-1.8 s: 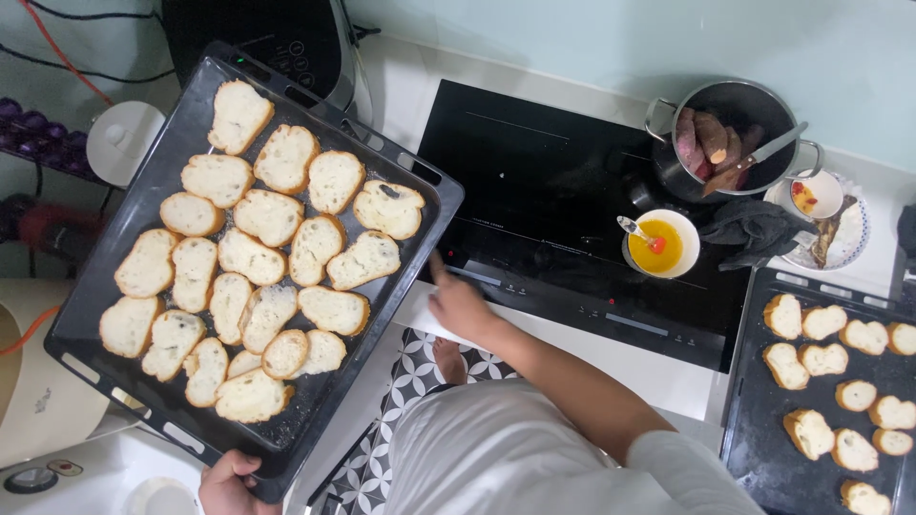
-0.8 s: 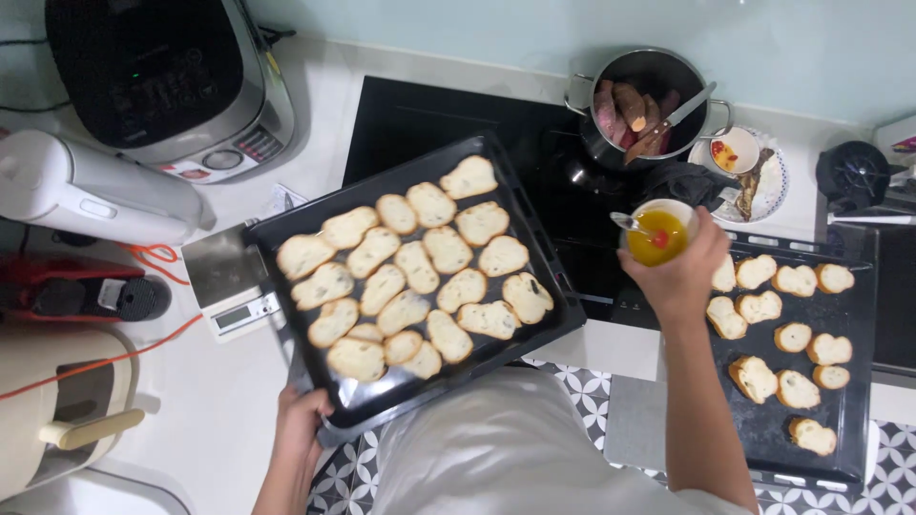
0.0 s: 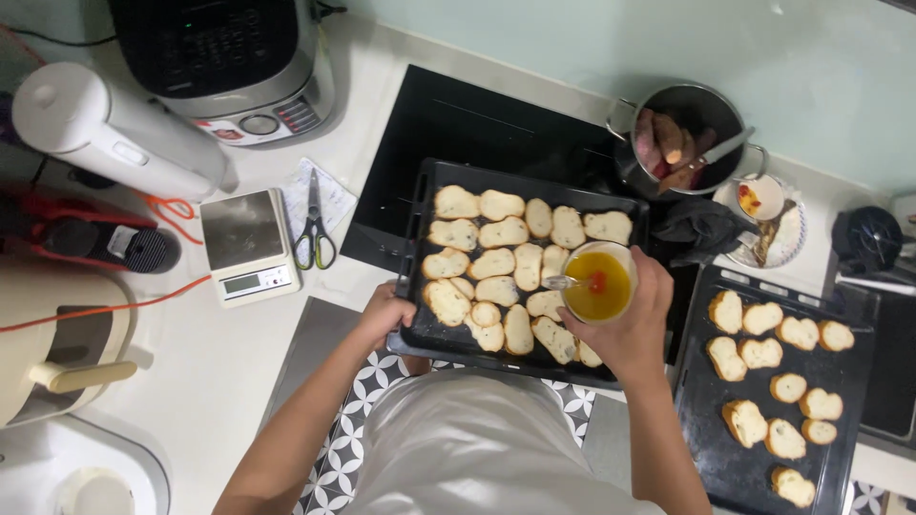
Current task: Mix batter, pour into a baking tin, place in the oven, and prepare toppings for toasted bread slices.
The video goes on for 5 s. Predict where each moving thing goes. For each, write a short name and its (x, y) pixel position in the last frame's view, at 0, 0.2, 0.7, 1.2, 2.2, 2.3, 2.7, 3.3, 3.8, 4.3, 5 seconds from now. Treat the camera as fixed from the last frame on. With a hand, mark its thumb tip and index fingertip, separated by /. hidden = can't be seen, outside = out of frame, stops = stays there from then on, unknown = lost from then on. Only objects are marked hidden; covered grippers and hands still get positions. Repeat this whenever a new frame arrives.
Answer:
black baking tray full of bread slices: (521, 272) (529, 266) (524, 263) (524, 263) (524, 263) (524, 263) (524, 263) (517, 284) (671, 493) (616, 442) (323, 197)
small white bowl of yellow liquid: (598, 282) (529, 256) (364, 200) (355, 199) (372, 202) stops
red silicone pastry brush with clear handle: (572, 282) (504, 259) (351, 209) (347, 191) (367, 212) (367, 201) (350, 200) stops
left hand: (409, 315)/(414, 303) (413, 303)/(413, 295) (336, 250)/(317, 225) (318, 184)/(319, 172) (344, 187)/(343, 190) (343, 184)/(344, 187) (336, 199)/(309, 198) (404, 260)/(402, 275) (535, 403)/(518, 385) (490, 378)/(503, 358) (255, 370)/(249, 319)
right hand: (565, 310)/(634, 250) (500, 289)/(549, 218) (347, 231)/(365, 162) (344, 227)/(367, 156) (374, 234)/(383, 168) (373, 235)/(382, 170) (427, 228)/(449, 187) (629, 323)/(627, 336) outside outside (568, 330)/(578, 304)

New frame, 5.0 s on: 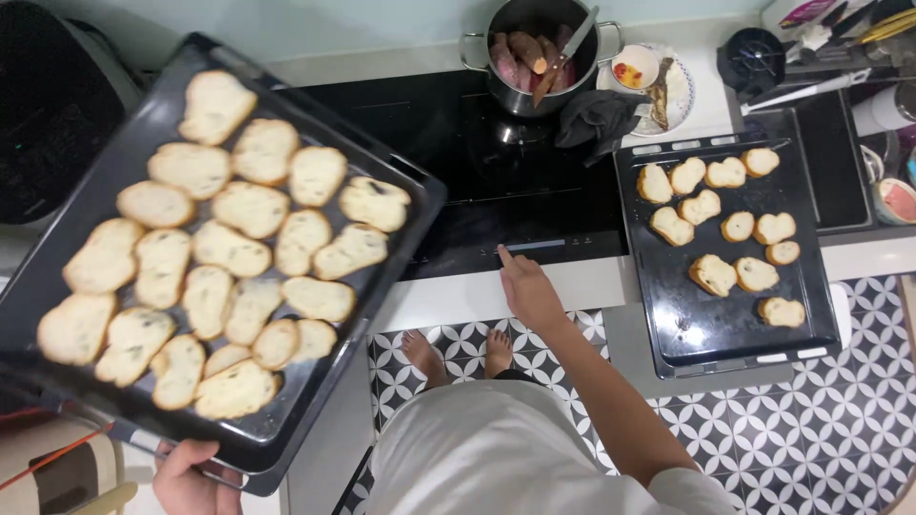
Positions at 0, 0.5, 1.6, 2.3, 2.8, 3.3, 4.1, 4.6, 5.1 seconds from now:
black baking tray full of bread slices: (218, 257) (199, 291) (377, 287) (445, 265) (435, 226) stops
small white bowl of yellow liquid: (281, 239) (281, 239) (281, 239) (281, 239) (281, 239) (281, 239) (260, 228) stops
red silicone pastry brush with clear handle: (261, 248) (261, 248) (261, 248) (261, 248) (261, 248) (280, 251) (266, 251) (255, 234) (255, 221)
left hand: (211, 445)/(190, 401) (207, 479)/(190, 424) (382, 470)/(362, 418) (486, 382)/(474, 365) (465, 382)/(465, 375) (258, 269)/(239, 265) (223, 239)/(228, 246) (212, 233)/(212, 232) (216, 220)/(217, 215)
right hand: (502, 275)/(501, 247) (489, 286)/(483, 261) (501, 288)/(492, 270) (540, 332)/(526, 308) (519, 282)/(518, 266) (451, 259)/(468, 235) (263, 264)/(254, 191) (301, 234)/(310, 199) (317, 247)/(311, 201)

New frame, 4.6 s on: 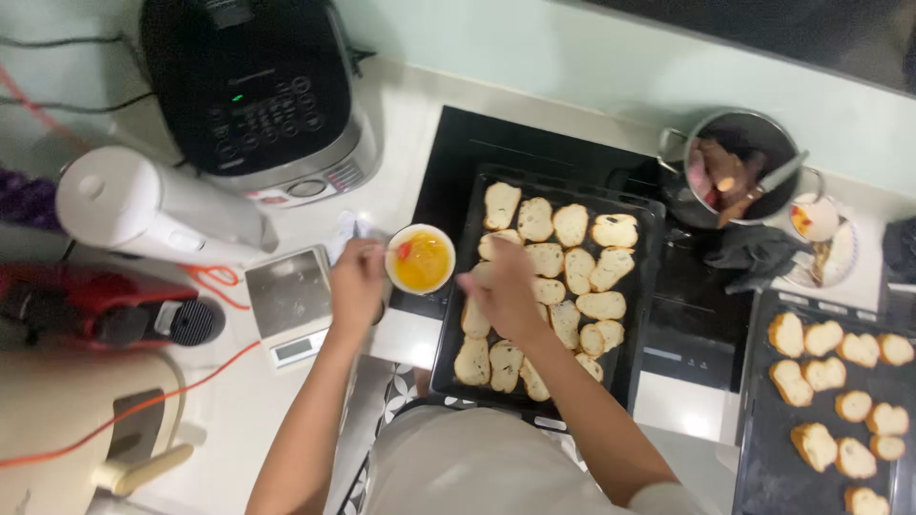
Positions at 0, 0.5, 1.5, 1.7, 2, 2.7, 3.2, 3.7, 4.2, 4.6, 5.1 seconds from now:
red silicone pastry brush with clear handle: (394, 250) (407, 242) (394, 261) (407, 255) (392, 253) (400, 263) (393, 257) (391, 248) (404, 269) (416, 269) (433, 260)
bread slice: (501, 205) (501, 205) (501, 205) (501, 205) (501, 205) (501, 205) (501, 205) (500, 195) (519, 191) (520, 251) (511, 270)
left hand: (378, 250)/(374, 246) (393, 244)/(391, 236) (387, 254)/(384, 251) (392, 253)/(398, 251) (386, 253)/(382, 247) (385, 256)/(382, 257) (387, 252)/(383, 249) (386, 257)/(386, 246) (397, 266)/(398, 264) (415, 271)/(411, 265) (402, 262)/(408, 260)
right hand: (464, 282)/(489, 253) (477, 302)/(492, 258) (428, 290)/(443, 232) (428, 290)/(442, 232) (427, 290)/(443, 232) (428, 291)/(445, 233) (427, 290)/(443, 233) (482, 206)/(516, 184) (498, 205)/(526, 177) (525, 241)/(516, 228) (541, 253)/(512, 240)

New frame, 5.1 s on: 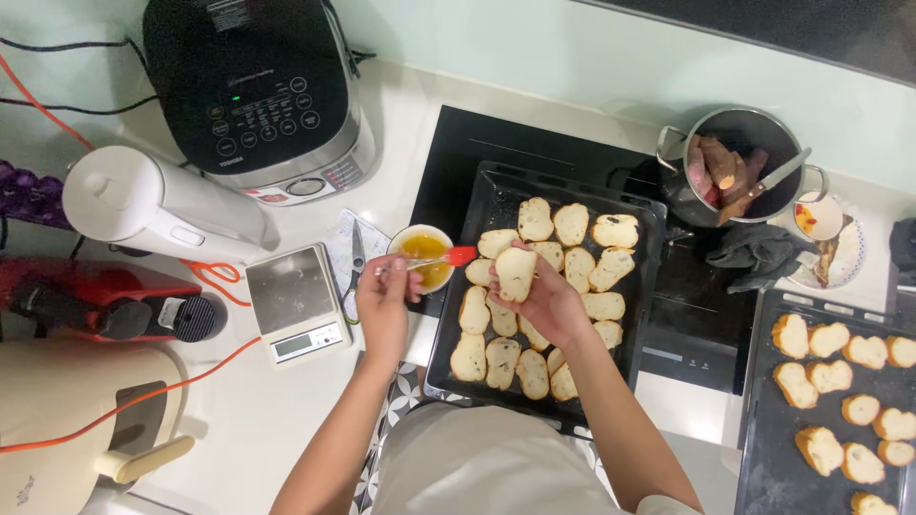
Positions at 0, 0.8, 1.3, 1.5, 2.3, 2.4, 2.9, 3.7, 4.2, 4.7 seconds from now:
red silicone pastry brush with clear handle: (432, 260) (411, 257) (421, 270) (417, 267) (458, 264) (473, 264) (500, 278) (421, 255) (427, 270) (466, 258)
bread slice: (514, 273) (525, 271) (506, 274) (507, 273) (522, 265) (525, 265) (530, 262) (526, 270) (513, 269) (514, 269)
left hand: (402, 263)/(409, 261) (397, 260)/(397, 255) (408, 271)/(410, 268) (398, 271)/(401, 265) (425, 262)/(432, 263) (434, 262)/(442, 262) (490, 311)/(493, 292) (422, 273)/(417, 263) (416, 277)/(412, 270) (436, 255)/(440, 255)
right hand: (541, 255)/(512, 242) (550, 257)/(523, 244) (531, 259)/(507, 245) (530, 264)/(511, 246) (534, 291)/(534, 242) (538, 290)/(538, 240) (539, 285)/(541, 237) (551, 255)/(517, 255) (535, 263)/(505, 261) (536, 263)/(506, 260)

